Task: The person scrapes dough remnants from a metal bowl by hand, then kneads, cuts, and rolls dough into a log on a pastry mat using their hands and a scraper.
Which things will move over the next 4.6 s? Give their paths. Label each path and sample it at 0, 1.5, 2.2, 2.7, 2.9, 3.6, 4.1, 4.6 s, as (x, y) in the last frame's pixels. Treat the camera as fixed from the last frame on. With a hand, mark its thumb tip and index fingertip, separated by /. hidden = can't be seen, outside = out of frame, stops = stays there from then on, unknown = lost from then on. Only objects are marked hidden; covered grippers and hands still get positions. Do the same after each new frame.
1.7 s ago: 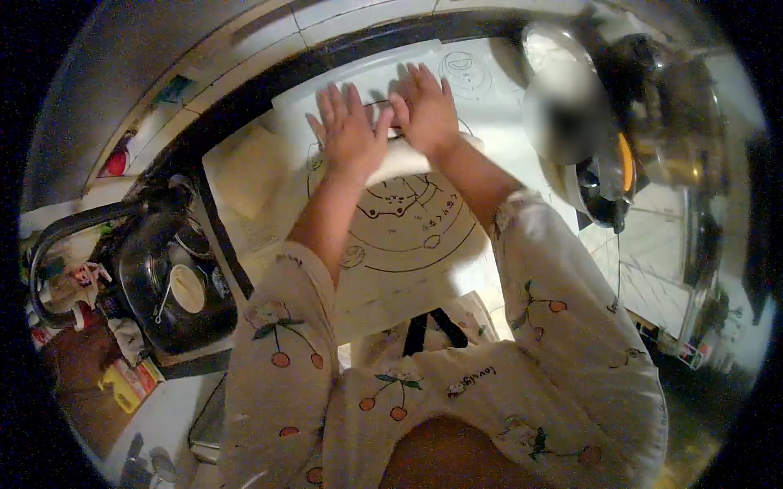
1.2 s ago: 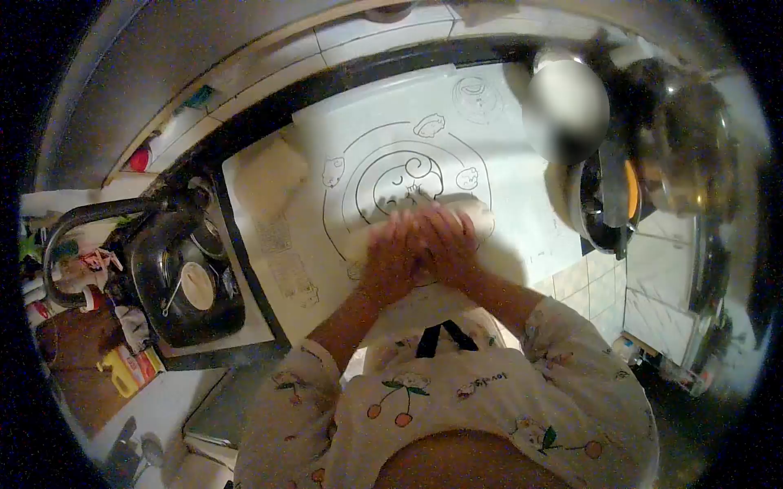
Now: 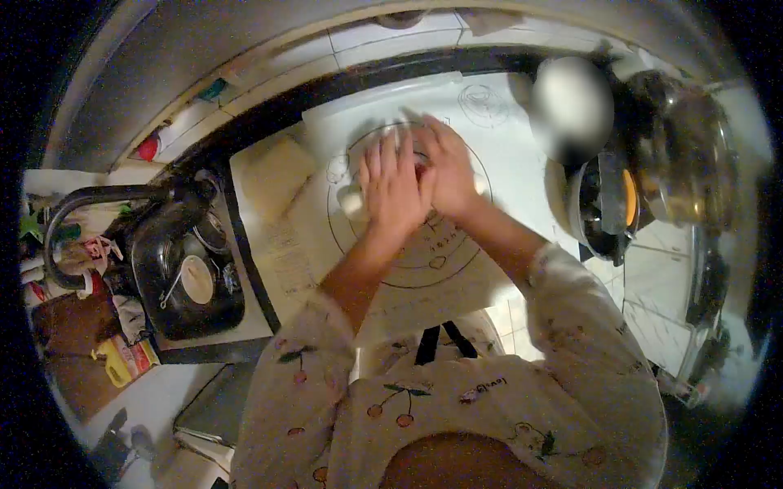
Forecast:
white dough log: (410, 193) (413, 194) (409, 195) (419, 233) (411, 196) (419, 240) (406, 178) (420, 235)
left hand: (431, 169)/(407, 134) (365, 202)/(343, 163) (428, 201)/(410, 153) (441, 285)/(419, 238) (424, 211)/(408, 169) (422, 253)/(408, 218) (399, 130)/(379, 101) (430, 276)/(418, 237)
right hand: (416, 160)/(417, 132) (470, 166)/(467, 144) (396, 184)/(408, 147) (411, 273)/(420, 233) (405, 205)/(411, 166) (407, 259)/(415, 221) (389, 128)/(406, 100) (414, 276)/(428, 231)

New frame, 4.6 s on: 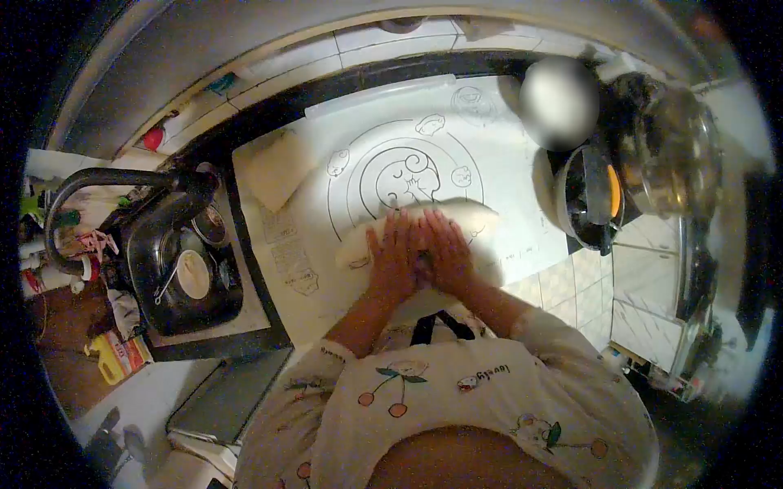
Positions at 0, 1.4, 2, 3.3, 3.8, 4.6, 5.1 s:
white dough log: (416, 225) (413, 208) (424, 229) (442, 257) (464, 240) (460, 187) (455, 249)
left hand: (426, 265)/(415, 227) (366, 237)/(334, 198) (434, 277)/(412, 235) (440, 291)/(425, 254) (457, 270)/(432, 237) (441, 156)/(412, 126) (401, 267)/(384, 234)
right hand: (411, 264)/(424, 220) (469, 195)/(473, 167) (422, 261)/(433, 224) (467, 270)/(464, 242) (465, 264)/(458, 235) (511, 228)/(509, 198) (476, 254)/(484, 216)

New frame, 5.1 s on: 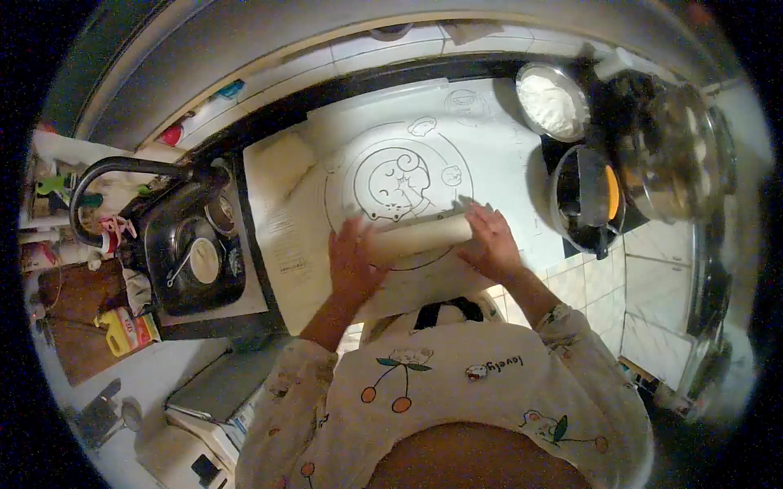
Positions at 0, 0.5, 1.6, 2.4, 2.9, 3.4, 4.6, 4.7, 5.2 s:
white dough log: (416, 236) (377, 237) (378, 201) (349, 213) (349, 213) (391, 212) stops
dough scraper with orange handle: (597, 189) (597, 189) (597, 189) (597, 189) (597, 189) (597, 189) (560, 190) (512, 190) (462, 189)
left hand: (387, 260)/(371, 227) (344, 250)/(337, 222) (343, 249)/(326, 219) (330, 273)/(311, 254) (315, 292)/(297, 276) (374, 237)/(358, 202) (386, 188)/(384, 171) (422, 169)/(426, 131) (458, 171)/(459, 170)
right hand: (460, 250)/(467, 212) (452, 229)/(451, 197) (494, 153)/(498, 132) (436, 194)/(428, 187) (326, 238)/(315, 227) (482, 225)/(480, 220) (565, 206)/(576, 198) (522, 211)/(533, 198) (466, 213)/(478, 198)

